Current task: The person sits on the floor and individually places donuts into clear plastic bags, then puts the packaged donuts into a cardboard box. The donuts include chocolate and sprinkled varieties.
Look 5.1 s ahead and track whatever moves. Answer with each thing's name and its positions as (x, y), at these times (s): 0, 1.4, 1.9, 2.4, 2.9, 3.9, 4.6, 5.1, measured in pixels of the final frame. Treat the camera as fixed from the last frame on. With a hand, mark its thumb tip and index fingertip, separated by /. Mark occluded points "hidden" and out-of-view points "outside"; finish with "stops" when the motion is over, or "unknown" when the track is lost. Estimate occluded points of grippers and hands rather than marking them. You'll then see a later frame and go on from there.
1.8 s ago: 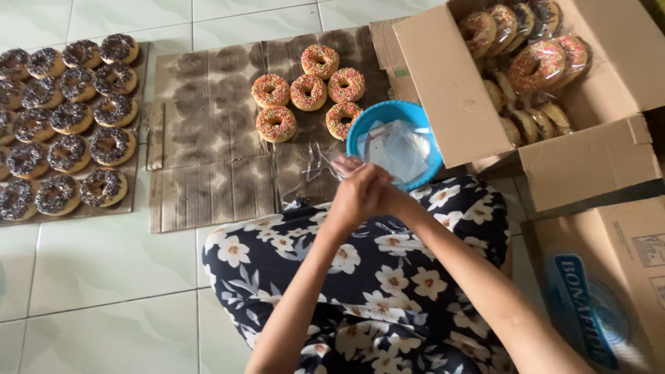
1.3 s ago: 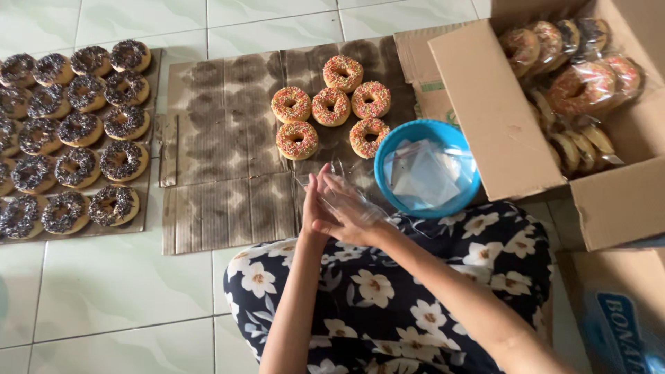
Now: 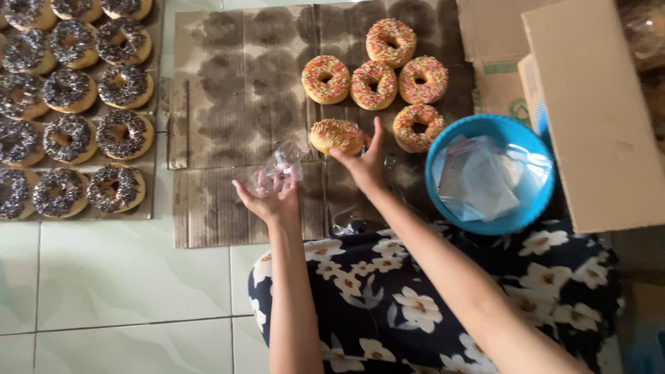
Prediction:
rainbow sprinkled donut: (337, 136) (447, 239) (449, 248) (416, 225) (399, 219) (386, 217) (450, 265) (457, 274)
clear plastic bag: (279, 172) (455, 258) (456, 266) (423, 238) (425, 256) (394, 228) (449, 260) (461, 274)
left hand: (235, 183)/(254, 175) (418, 231)/(414, 200) (425, 247)/(434, 221) (401, 232)/(407, 211) (353, 204)/(384, 185) (334, 207)/(373, 187) (400, 214)/(402, 209) (405, 219)/(407, 220)
right hand: (332, 151)/(375, 119) (437, 265)/(508, 218) (436, 261)/(504, 222) (467, 228)/(456, 228) (433, 291)/(434, 287) (469, 260)/(476, 275) (472, 233)/(476, 231) (483, 236)/(478, 232)

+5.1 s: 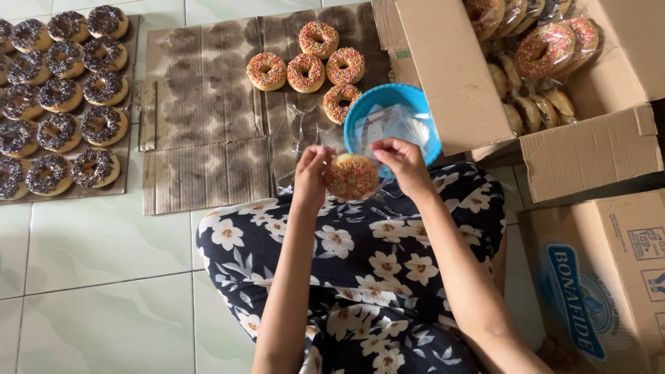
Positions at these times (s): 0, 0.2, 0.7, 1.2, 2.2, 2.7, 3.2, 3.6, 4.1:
rainbow sprinkled donut: (351, 177) (350, 176) (347, 171) (371, 174) (384, 129) (521, 41) (575, 19) (580, 39) (580, 39)
clear plastic bag: (351, 173) (350, 172) (344, 168) (367, 171) (383, 123) (519, 43) (575, 19) (582, 40) (582, 40)
clear plastic bag: hidden hidden hidden hidden hidden hidden hidden (367, 133) (351, 184)
left hand: (322, 152)/(325, 153) (322, 148)/(324, 151) (319, 147)/(316, 139) (321, 145)/(319, 150) (343, 143)/(343, 134) (322, 155)/(329, 152) (383, 139)/(373, 121) (372, 145)/(368, 141) (337, 151)/(335, 151)
right hand: (377, 154)/(372, 151) (376, 158)/(377, 154) (378, 155)/(369, 147) (391, 141)/(389, 147) (386, 141)/(389, 137) (518, 52)/(539, 49) (532, 20)/(559, 8) (385, 119)/(386, 127) (464, 226)/(475, 212)

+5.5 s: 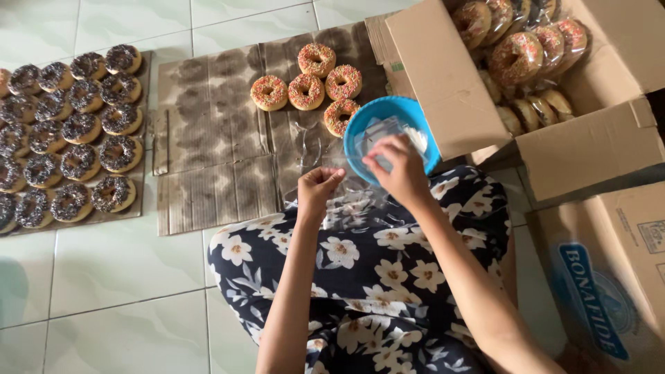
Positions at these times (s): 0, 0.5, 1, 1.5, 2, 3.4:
clear plastic bag: (351, 199) (353, 197) (354, 198) (353, 195) (358, 167) (310, 154)
left hand: (342, 171)/(339, 175) (336, 170)/(331, 184) (347, 176)/(330, 192) (359, 165)/(359, 164) (396, 198)/(400, 185) (282, 134)/(304, 129)
right hand: (358, 158)/(369, 149) (383, 148)/(377, 166) (366, 166)/(370, 157) (348, 207)/(353, 201) (340, 187)/(338, 148) (359, 95)/(366, 102)

